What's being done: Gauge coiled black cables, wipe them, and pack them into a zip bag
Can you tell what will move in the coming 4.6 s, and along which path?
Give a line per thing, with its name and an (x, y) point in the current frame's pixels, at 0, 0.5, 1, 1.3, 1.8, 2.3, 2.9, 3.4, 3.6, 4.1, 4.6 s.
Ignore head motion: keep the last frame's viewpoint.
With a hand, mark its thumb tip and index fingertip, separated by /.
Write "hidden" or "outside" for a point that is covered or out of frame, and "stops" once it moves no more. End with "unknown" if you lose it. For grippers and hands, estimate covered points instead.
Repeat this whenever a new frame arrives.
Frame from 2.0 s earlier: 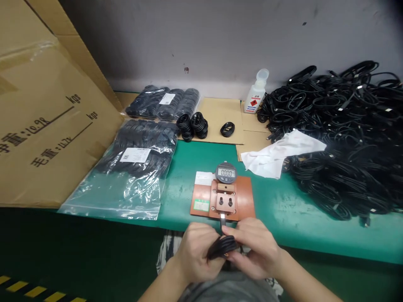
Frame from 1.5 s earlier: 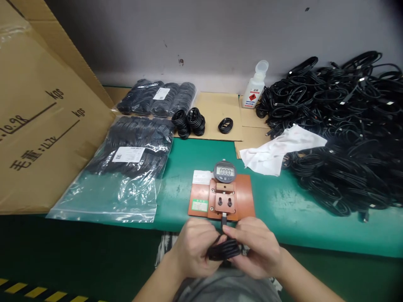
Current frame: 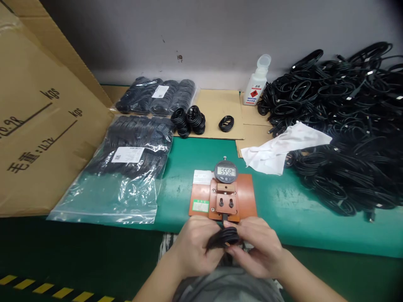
coiled black cable: (224, 238) (223, 238) (223, 238) (223, 238) (223, 238) (223, 237) (221, 252) (226, 261) (227, 261) (235, 255) (227, 250)
left hand: (220, 238)/(216, 252) (221, 238)/(218, 253) (221, 238)/(217, 253) (221, 238)/(217, 252) (221, 239)/(218, 253) (221, 239)/(219, 252) (219, 251)/(223, 266) (232, 268)/(226, 293) (237, 265)/(230, 296) (232, 268)/(230, 254) (225, 250)/(226, 250)
right hand: (232, 246)/(223, 225) (232, 246)/(223, 227) (233, 245)/(223, 228) (233, 246)/(223, 228) (232, 246)/(224, 230) (231, 246)/(224, 230) (229, 252)/(229, 247) (230, 259)/(231, 264) (233, 260)/(238, 264) (230, 244)/(235, 253) (223, 251)/(227, 254)

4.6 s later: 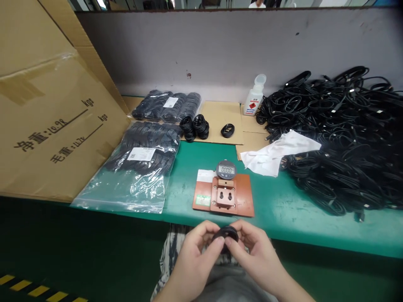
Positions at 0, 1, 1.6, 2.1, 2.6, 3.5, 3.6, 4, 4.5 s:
coiled black cable: (225, 237) (223, 234) (225, 238) (231, 231) (229, 226) (229, 220) (229, 220) (229, 220) (237, 237)
left hand: (224, 236)/(224, 238) (220, 228)/(227, 225) (221, 230)/(219, 253) (222, 228)/(217, 246) (223, 221)/(219, 240) (225, 218)/(226, 237) (226, 218)/(228, 236) (228, 217)/(227, 236) (235, 246)/(231, 259)
right hand: (222, 237)/(226, 242) (227, 242)/(226, 239) (229, 257)/(221, 234) (230, 247)/(224, 232) (231, 240)/(225, 230) (231, 235)/(224, 224) (231, 235)/(224, 224) (232, 236)/(223, 223) (245, 246)/(239, 246)

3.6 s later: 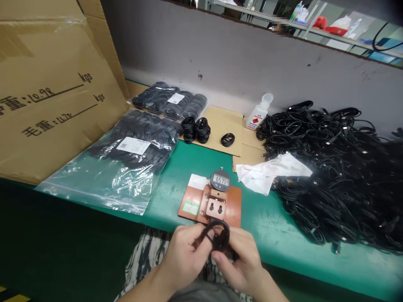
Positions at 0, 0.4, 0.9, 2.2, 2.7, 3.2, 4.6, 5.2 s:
coiled black cable: (216, 235) (216, 235) (223, 257) (250, 248) (247, 246) (246, 274) (214, 143) (214, 115)
left hand: (213, 231)/(212, 252) (215, 231)/(211, 252) (218, 265)/(211, 279) (238, 260)/(241, 263) (224, 261)/(234, 244) (244, 254)/(243, 272) (214, 155)/(210, 154) (217, 122)/(214, 118)
right hand: (216, 253)/(210, 239) (217, 254)/(210, 238) (231, 269)/(222, 265) (261, 263)/(247, 244) (256, 289)/(239, 220) outside/(235, 250) (254, 251)/(237, 221) (248, 253)/(238, 228)

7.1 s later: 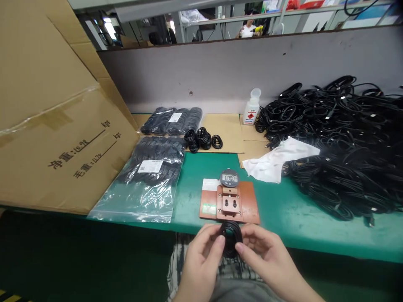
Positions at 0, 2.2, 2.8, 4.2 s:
coiled black cable: (230, 238) (243, 268) (246, 259) (241, 237)
left hand: (223, 235)/(226, 229) (238, 259)/(234, 278) (235, 258)/(228, 272) (227, 237)/(222, 246)
right hand: (234, 240)/(232, 241) (234, 249)/(232, 253) (236, 239)/(239, 238) (242, 224)/(229, 218)

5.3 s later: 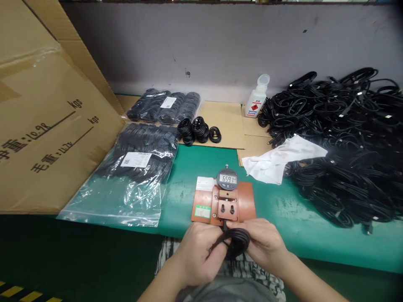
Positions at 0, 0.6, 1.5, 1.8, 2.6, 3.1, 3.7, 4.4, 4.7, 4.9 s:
coiled black cable: (234, 242) (234, 242) (233, 241) (232, 244) (237, 243) (236, 242) (231, 241) (230, 245) (230, 249) (230, 250)
left hand: (224, 241)/(215, 255) (224, 241)/(213, 254) (225, 241)/(213, 252) (224, 242)/(209, 258) (225, 251)/(228, 235) (239, 258)/(234, 243) (239, 245)/(238, 246) (240, 247)/(232, 253) (236, 245)/(228, 259) (237, 246)/(227, 260)
right hand: (237, 232)/(225, 228) (237, 232)/(225, 230) (236, 230)/(225, 230) (244, 234)/(233, 232) (243, 248)/(247, 250) (243, 247)/(240, 247) (241, 252)/(246, 251) (240, 262)/(249, 261) (240, 269)/(247, 262) (243, 272)/(244, 258)

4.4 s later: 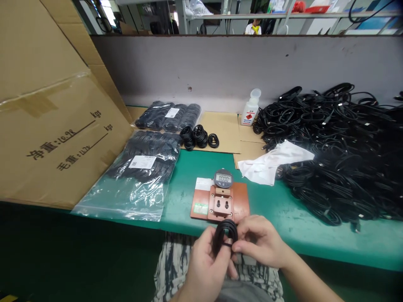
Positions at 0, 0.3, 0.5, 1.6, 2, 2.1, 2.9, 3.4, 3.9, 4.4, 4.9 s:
coiled black cable: (225, 237) (225, 240) (224, 240) (220, 237) (217, 234) (217, 233) (217, 226) (223, 224) (222, 223) (216, 223) (216, 222)
left hand: (233, 238)/(227, 246) (230, 236)/(223, 251) (231, 238)/(222, 251) (214, 236)/(216, 244) (214, 235)/(215, 240) (215, 235)/(216, 239) (221, 227)/(215, 234) (227, 231)/(219, 233) (227, 231)/(218, 233) (221, 224)/(213, 231) (220, 222)/(212, 232)
right hand: (232, 248)/(241, 250) (232, 253)/(239, 251) (233, 255)/(236, 247) (228, 247)/(220, 231) (227, 244)/(220, 227) (227, 243)/(220, 227) (228, 236)/(225, 229) (229, 238)/(227, 233) (230, 237)/(226, 235) (229, 233)/(222, 230) (229, 234)/(222, 229)

